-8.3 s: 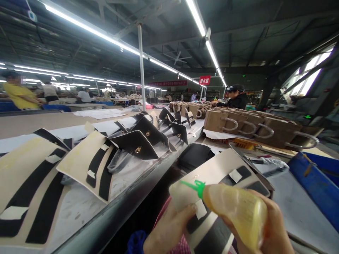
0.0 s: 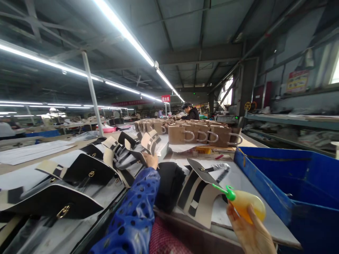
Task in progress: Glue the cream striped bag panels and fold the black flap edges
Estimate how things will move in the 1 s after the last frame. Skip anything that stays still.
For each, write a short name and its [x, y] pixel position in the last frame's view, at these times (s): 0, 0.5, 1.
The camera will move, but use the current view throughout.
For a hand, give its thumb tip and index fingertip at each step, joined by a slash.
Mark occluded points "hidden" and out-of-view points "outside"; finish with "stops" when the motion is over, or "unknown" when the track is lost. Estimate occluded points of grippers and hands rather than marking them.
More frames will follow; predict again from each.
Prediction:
yellow glue bottle with green nozzle: [247, 205] [228, 187] [225, 188]
cream panel with black stripes: hidden [158, 148] [169, 158]
right hand: [245, 204]/[241, 199] [227, 184]/[223, 181] [224, 185]/[220, 182]

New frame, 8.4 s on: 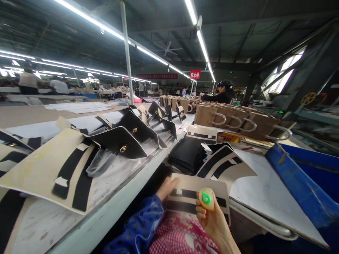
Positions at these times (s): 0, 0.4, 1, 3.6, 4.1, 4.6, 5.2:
yellow glue bottle with green nozzle: [207, 199] [205, 199] [212, 193] hidden [228, 215] [239, 208] [253, 200]
cream panel with black stripes: [195, 198] [198, 200] [201, 202] [219, 198] [214, 195] [205, 198] [206, 204]
left hand: [179, 178]/[179, 179] [176, 181]/[179, 185] [190, 186]/[192, 188] [198, 197]/[197, 187] [190, 197]/[187, 188] [184, 197]/[180, 189] [178, 201]/[176, 196]
right hand: [212, 195]/[201, 196] [209, 193]/[199, 195] [214, 192]/[208, 189] unknown

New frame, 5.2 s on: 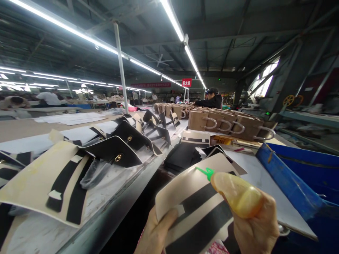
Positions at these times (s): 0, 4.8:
yellow glue bottle with green nozzle: [237, 194] [230, 202]
cream panel with black stripes: [199, 205] [204, 212]
left hand: [172, 204]/[171, 200] [192, 205]/[194, 191]
right hand: [224, 197]/[242, 191] [224, 207]/[230, 192]

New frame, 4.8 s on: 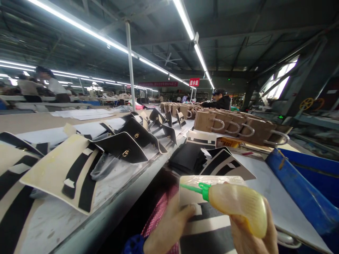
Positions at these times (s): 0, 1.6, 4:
yellow glue bottle with green nozzle: [237, 205] outside [215, 194]
cream panel with black stripes: [209, 214] [279, 151] [249, 161]
left hand: [197, 206]/[199, 191] [204, 183]/[203, 179] unknown
right hand: [230, 210]/[238, 196] outside/[332, 168] [217, 194]/[214, 189]

